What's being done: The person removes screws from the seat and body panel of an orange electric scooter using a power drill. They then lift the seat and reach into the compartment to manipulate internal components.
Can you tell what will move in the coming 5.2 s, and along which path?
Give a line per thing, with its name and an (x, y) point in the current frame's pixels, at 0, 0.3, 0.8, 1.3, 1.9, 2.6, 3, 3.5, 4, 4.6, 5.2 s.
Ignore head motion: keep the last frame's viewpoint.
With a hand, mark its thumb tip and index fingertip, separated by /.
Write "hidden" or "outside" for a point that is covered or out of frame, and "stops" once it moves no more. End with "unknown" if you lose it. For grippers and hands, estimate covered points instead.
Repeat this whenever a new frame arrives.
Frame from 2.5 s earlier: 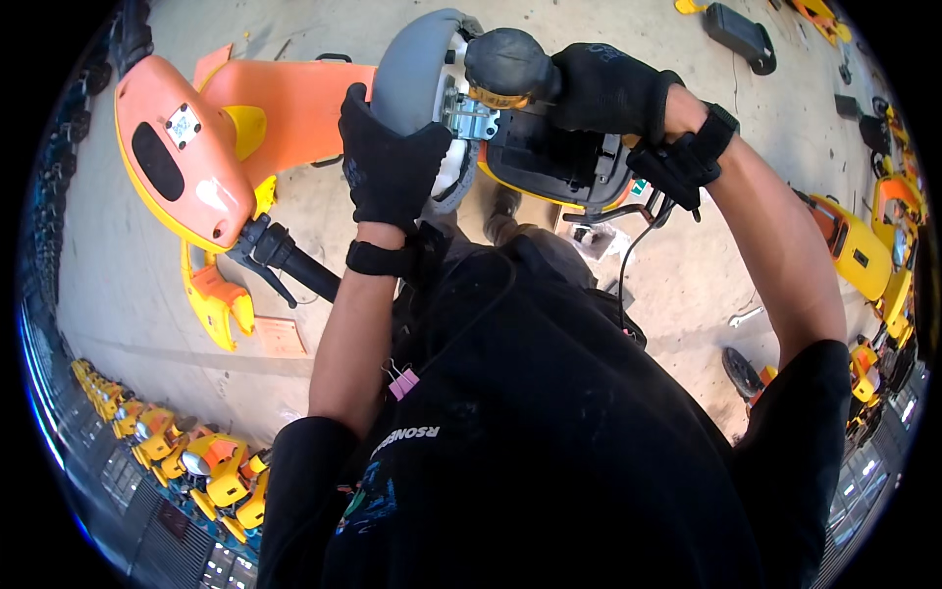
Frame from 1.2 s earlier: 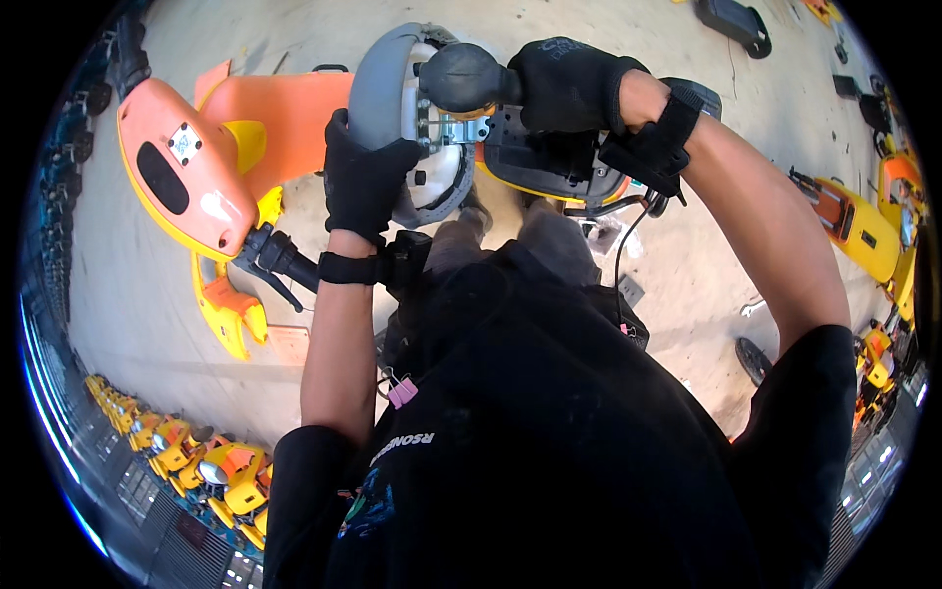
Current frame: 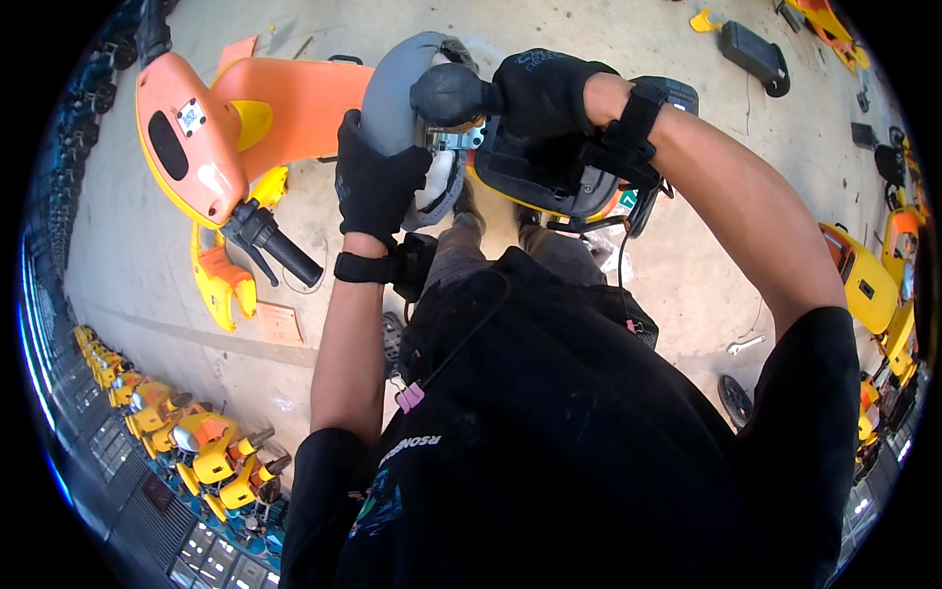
yellow and black power drill: (452, 97) (460, 99) (475, 94) (481, 94) (487, 94) (477, 95) (494, 91) (509, 112) (506, 107) (516, 108) (518, 105)
right hand: (513, 122)/(512, 109) (517, 122)/(518, 110) (527, 122)/(523, 110) (526, 126)/(526, 112) (526, 130)/(529, 110) (523, 129)/(525, 114) (529, 129)/(528, 111) (540, 143)/(533, 126) (535, 135)/(528, 118) (554, 135)/(537, 116) (548, 133)/(542, 115)

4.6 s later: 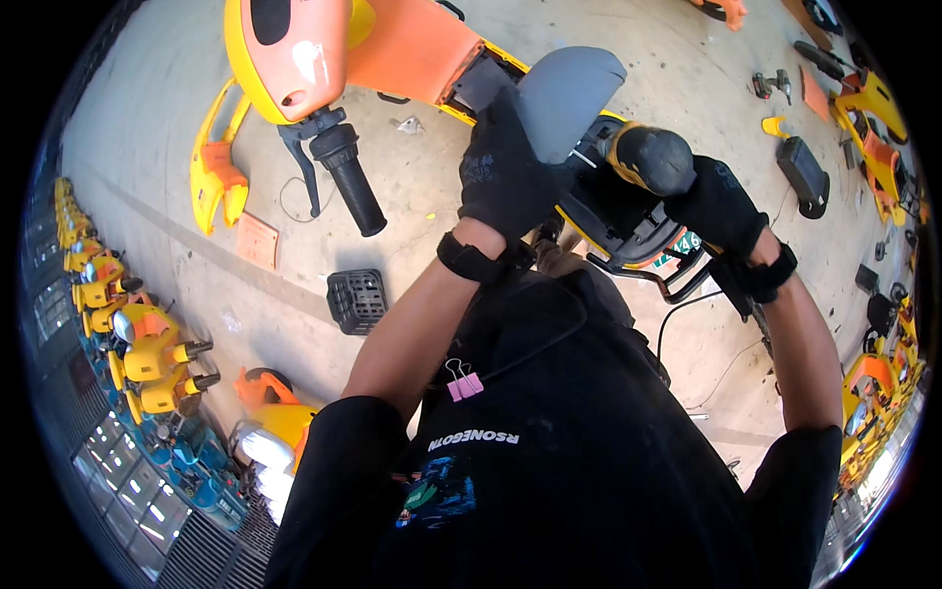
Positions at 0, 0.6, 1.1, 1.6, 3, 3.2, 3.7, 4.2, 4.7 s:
yellow and black power drill: (651, 159) (652, 157) (656, 154) (672, 231) (592, 233) (617, 214) (642, 192) (652, 168) (644, 166)
left hand: (570, 153)/(526, 93) (550, 158)/(511, 91) (558, 153)/(520, 84) (562, 140)/(519, 73) (556, 148)/(519, 79) (559, 149)/(519, 78) (557, 140)/(521, 80) stops
right hand: (673, 201)/(664, 175) (668, 196)/(667, 177) (672, 198)/(675, 178) (678, 268)/(678, 246) (629, 247)/(625, 222) (635, 245)/(635, 216) (653, 234)/(650, 213) (658, 215)/(656, 196) (660, 209)/(659, 189)

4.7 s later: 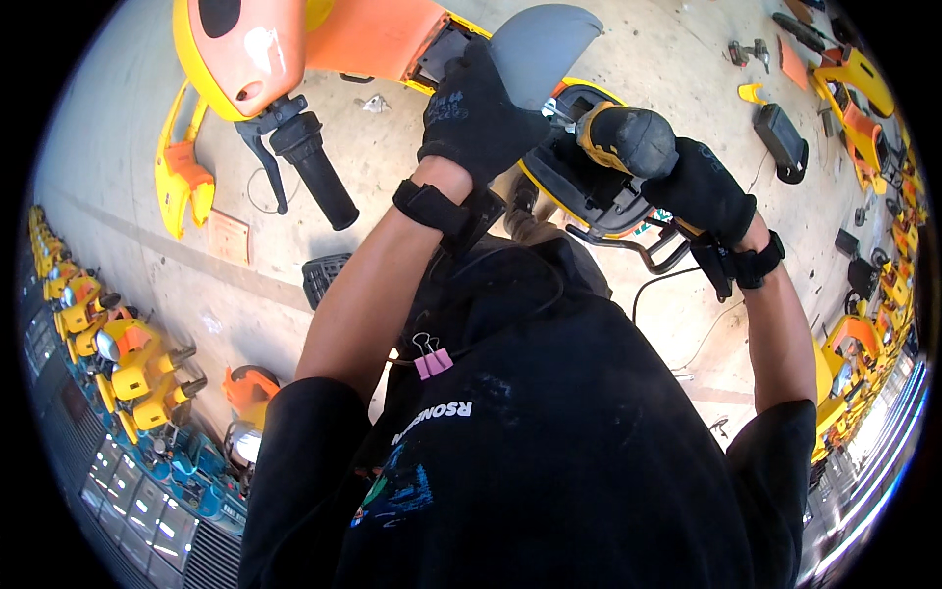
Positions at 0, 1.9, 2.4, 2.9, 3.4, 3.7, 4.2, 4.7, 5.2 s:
yellow and black power drill: (629, 140) (597, 123) (601, 132) (594, 148) (590, 167) (584, 171) (613, 230) (649, 155) (639, 151)
gray scooter seat: (536, 63) (534, 75) (538, 77) (529, 78) (528, 88) (528, 87) (536, 78) stops
left hand: (534, 114)/(496, 56) (522, 144)/(486, 87) (526, 145)/(481, 89) (521, 149)/(471, 86) (521, 166)/(470, 98) (514, 174)/(457, 100) (531, 139)/(488, 61) (536, 134)/(491, 53) (535, 134)/(490, 54)
right hand: (647, 185)/(645, 163) (628, 164)/(620, 141) (637, 162)/(627, 146) (621, 180)/(604, 157) (624, 186)/(608, 161) (620, 182)/(613, 161) (647, 241)/(637, 208) (660, 194)/(660, 176) (655, 185)/(654, 167)

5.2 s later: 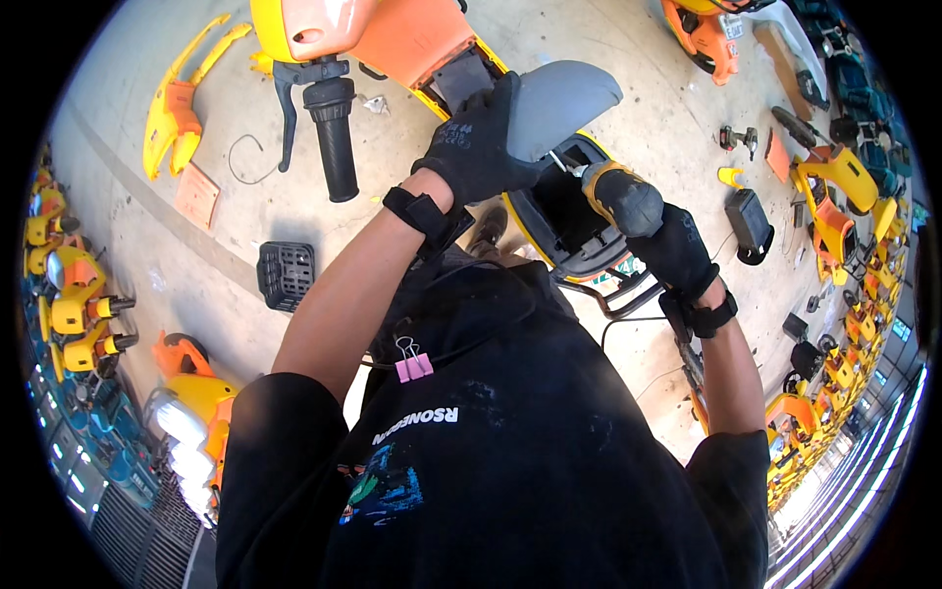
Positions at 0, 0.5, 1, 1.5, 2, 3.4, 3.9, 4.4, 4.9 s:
yellow and black power drill: (624, 200) (603, 195) (619, 170) (609, 180) (612, 176) (660, 282) (630, 301) (600, 270) (571, 230)
left hand: (537, 164)/(520, 83) (535, 160)/(523, 84) (533, 164)/(518, 85) (540, 167)/(515, 84) (544, 168)/(514, 79) (545, 174)/(539, 92) (534, 167)/(527, 108) (534, 165)/(522, 111) (536, 164)/(519, 99)
right hand: (632, 233)/(633, 217) (632, 215)/(627, 192) (623, 212)/(627, 202) (620, 212)/(618, 187) (623, 210)/(620, 181) (643, 308)/(647, 297) (619, 327)/(625, 311) (595, 296)/(603, 268) (584, 259)/(589, 236)

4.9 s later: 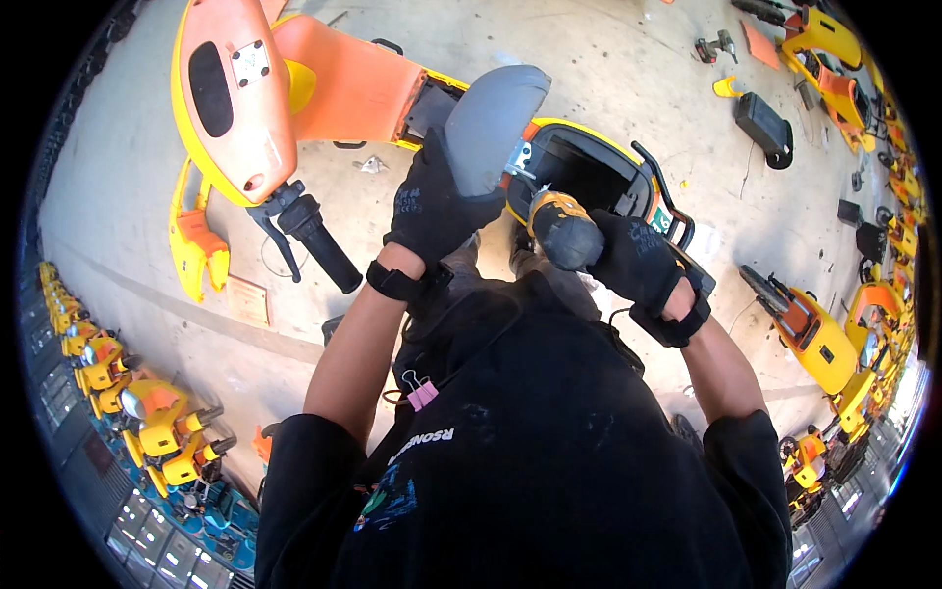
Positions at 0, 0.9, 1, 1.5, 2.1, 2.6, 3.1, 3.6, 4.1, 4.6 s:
yellow and black power drill: (565, 231) (548, 226) (548, 226) (583, 278) (691, 291) (691, 269) (692, 259) (702, 304) (662, 323) (657, 323)
left hand: (501, 188)/(459, 135) (511, 193)/(457, 130) (506, 194)/(456, 125) (515, 180)/(471, 100) (501, 173)/(475, 89) stops
right hand: (587, 254)/(584, 229) (588, 213)/(577, 197) (588, 214)/(575, 197) (614, 293)/(610, 257) (665, 316)/(668, 312) (675, 300)/(680, 297) (688, 291)/(693, 284) (690, 330)/(691, 326) (648, 349)/(652, 345) (652, 346)/(656, 330)

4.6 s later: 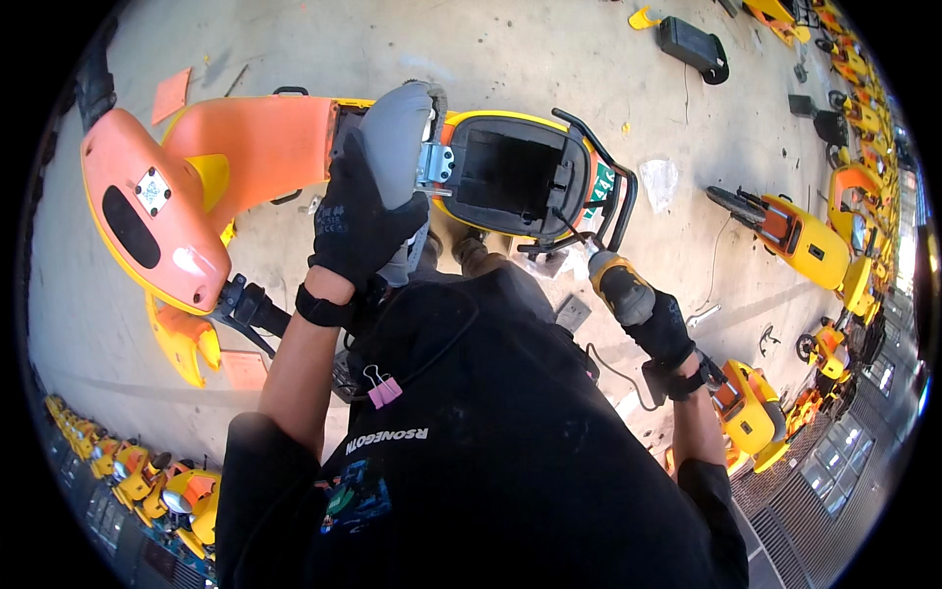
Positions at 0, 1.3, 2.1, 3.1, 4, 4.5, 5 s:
yellow and black power drill: (623, 289) (612, 290) (607, 311) (579, 385) (531, 440) (525, 451) (487, 460)
gray scooter seat: (399, 166) (395, 169) (397, 166) (395, 156) (513, 166) stops
left hand: (417, 202)/(359, 130) (413, 204)/(352, 132) (416, 204)/(356, 132) (433, 193)/(355, 130) (489, 300)/(481, 248) (560, 247)/(576, 232) (552, 233)/(562, 222)
right hand: (623, 312)/(624, 296) (624, 304)/(625, 285) (630, 319)/(627, 297) (567, 411)/(574, 403) (510, 454)/(515, 456) (515, 445)/(516, 449) (463, 449)/(460, 454)

